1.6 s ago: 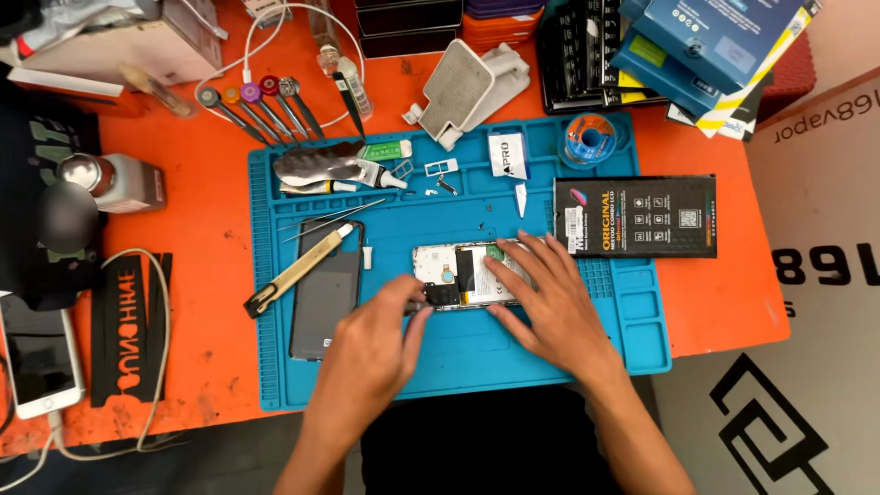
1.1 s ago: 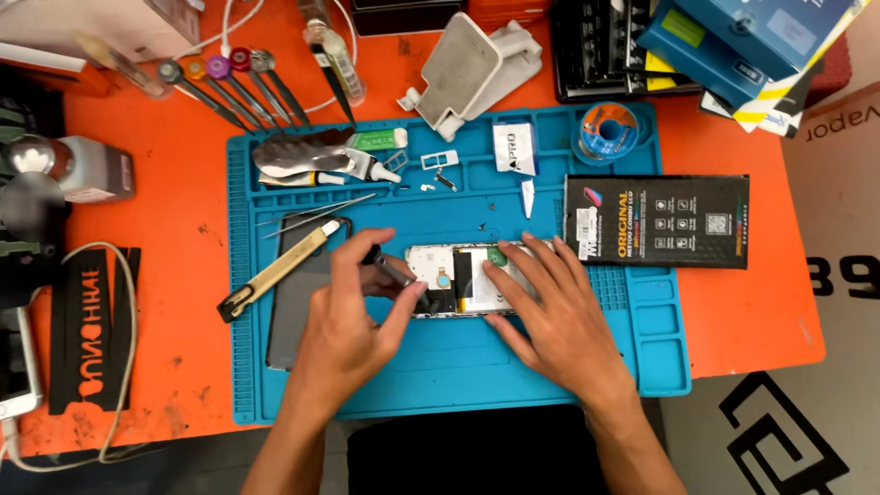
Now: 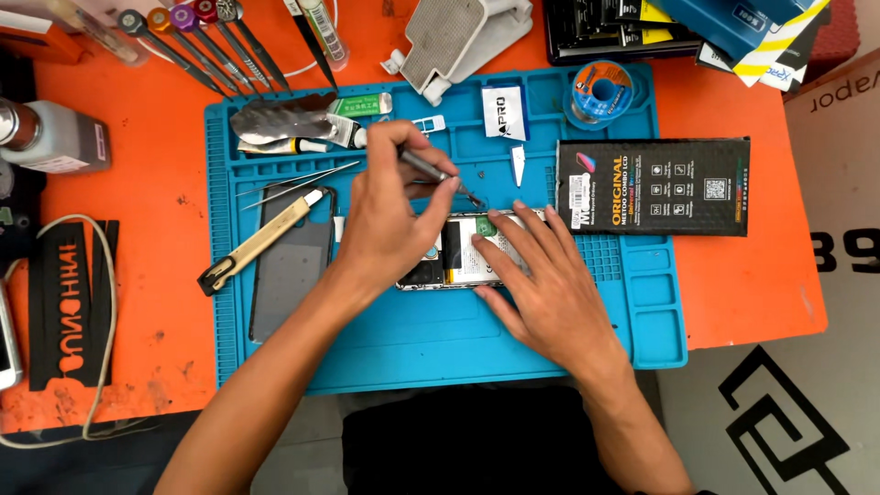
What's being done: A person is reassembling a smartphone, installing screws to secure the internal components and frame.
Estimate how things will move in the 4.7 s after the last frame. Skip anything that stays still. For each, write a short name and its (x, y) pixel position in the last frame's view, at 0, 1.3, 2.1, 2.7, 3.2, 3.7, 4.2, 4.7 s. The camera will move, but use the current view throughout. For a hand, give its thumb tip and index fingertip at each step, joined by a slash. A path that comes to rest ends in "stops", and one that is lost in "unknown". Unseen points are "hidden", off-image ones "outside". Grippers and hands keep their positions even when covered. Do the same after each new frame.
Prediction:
silver precision screwdriver: (437, 175) (363, 226) (349, 225) (354, 227) (371, 237) (382, 243) (384, 248) (429, 250)
left hand: (455, 182)/(426, 153) (389, 229)/(339, 209) (373, 228)/(315, 209) (382, 230)/(326, 212) (395, 243)/(351, 221) (409, 251)/(371, 225) (411, 255)/(380, 229) (420, 242)/(439, 246)
right hand: (474, 285)/(475, 238) (467, 294)/(461, 246) (455, 302)/(440, 251) (454, 305)/(441, 256) (453, 303)/(442, 256) (456, 303)/(442, 254) (458, 303)/(444, 254) (454, 298)/(457, 256)

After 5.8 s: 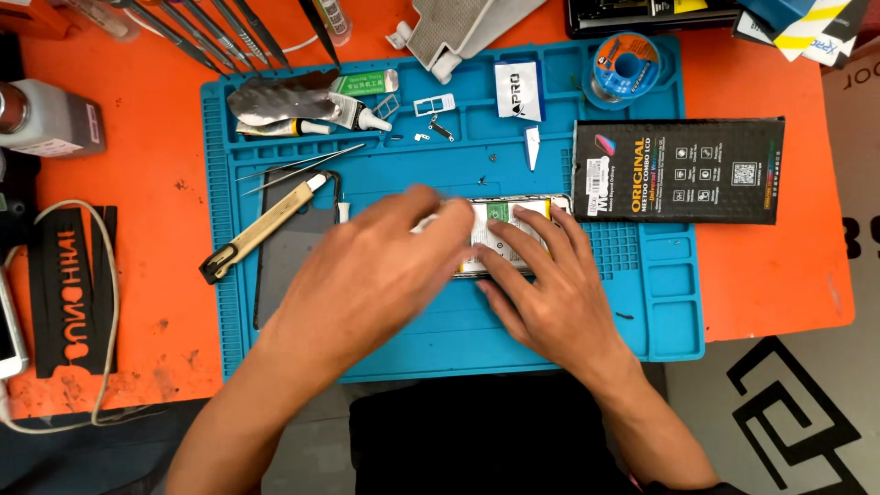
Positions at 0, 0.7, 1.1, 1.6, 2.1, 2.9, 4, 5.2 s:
silver precision screwdriver: hidden (412, 173) (416, 165) (365, 250) (380, 282) (367, 268) (373, 261) (373, 264)
left hand: (436, 252)/(449, 250) (443, 199)/(423, 161) (433, 175)/(394, 144) (400, 256)/(346, 229) (408, 286)/(369, 273) (394, 274)/(340, 260) (402, 269)/(352, 247) (400, 271)/(348, 252)
right hand: (477, 275)/(479, 248) (477, 276)/(478, 247) (478, 275)/(480, 248) (470, 285)/(472, 246) (459, 304)/(451, 266) (459, 304)/(449, 269) (468, 298)/(454, 277) (471, 294)/(451, 276)

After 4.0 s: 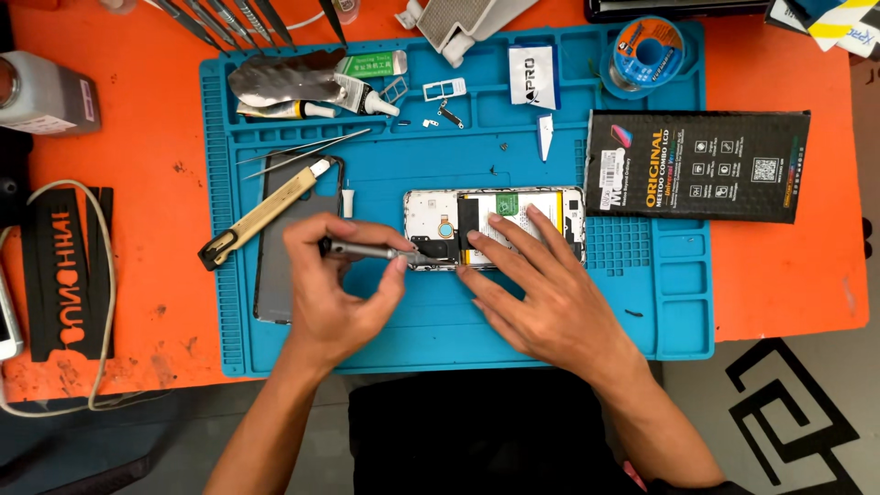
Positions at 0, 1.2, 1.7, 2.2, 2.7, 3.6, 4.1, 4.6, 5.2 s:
silver precision screwdriver: (378, 252) (378, 255) (387, 260) (389, 264) hidden hidden hidden (407, 117) (427, 120)
left hand: (407, 261)/(356, 237) (405, 262)/(353, 242) (410, 267)/(365, 246) (414, 270)/(372, 256) (429, 283)/(449, 269) (442, 286)/(459, 270) (445, 282)/(445, 262) (438, 128)/(397, 81) (438, 129)/(403, 90)
right hand: (474, 291)/(460, 269) (478, 287)/(458, 268) (481, 286)/(460, 269) (480, 285)/(459, 266) (478, 288)/(465, 273) (552, 272)/(574, 196) (566, 272)/(565, 197) (569, 197)/(573, 163) (550, 195)/(543, 185)

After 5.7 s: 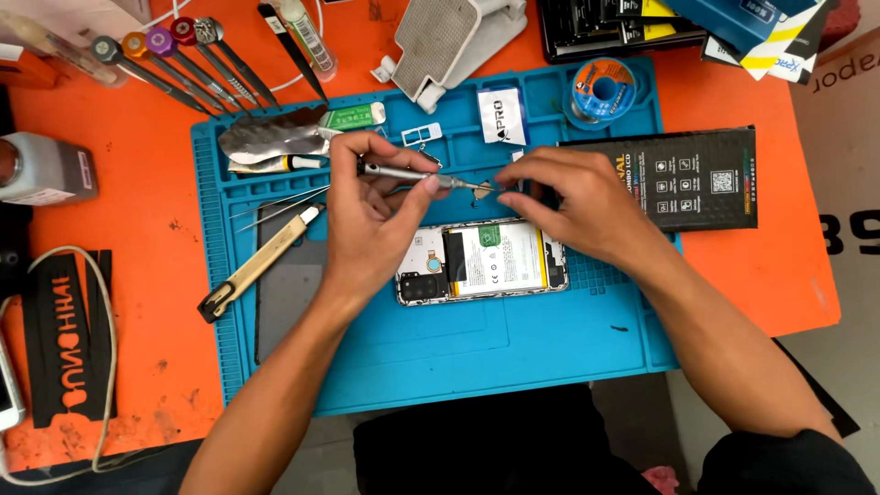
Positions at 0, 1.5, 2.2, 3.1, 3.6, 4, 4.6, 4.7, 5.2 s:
silver precision screwdriver: (424, 177) (414, 179) (482, 201) (476, 197) (454, 186) (460, 196) (463, 202) (468, 207) (476, 257)
small metal shield plate: (481, 191) (483, 187) (517, 208) (525, 206) (523, 180) (531, 185) (528, 186) (525, 183) (490, 316)
left hand: (430, 180)/(393, 150) (423, 179)/(376, 160) (489, 206)/(461, 182) (483, 203)/(451, 180) (460, 195)/(408, 181) (462, 209)/(409, 200) (468, 214)/(422, 205) (473, 218)/(431, 212) (518, 220)/(526, 200)
right hand: (507, 197)/(494, 181) (517, 180)/(511, 172) (562, 208)/(563, 210) (550, 211)/(544, 203) (549, 182)/(554, 167) (552, 181)/(559, 173) (541, 187)/(550, 176) (535, 184)/(547, 175) (513, 201)/(534, 190)

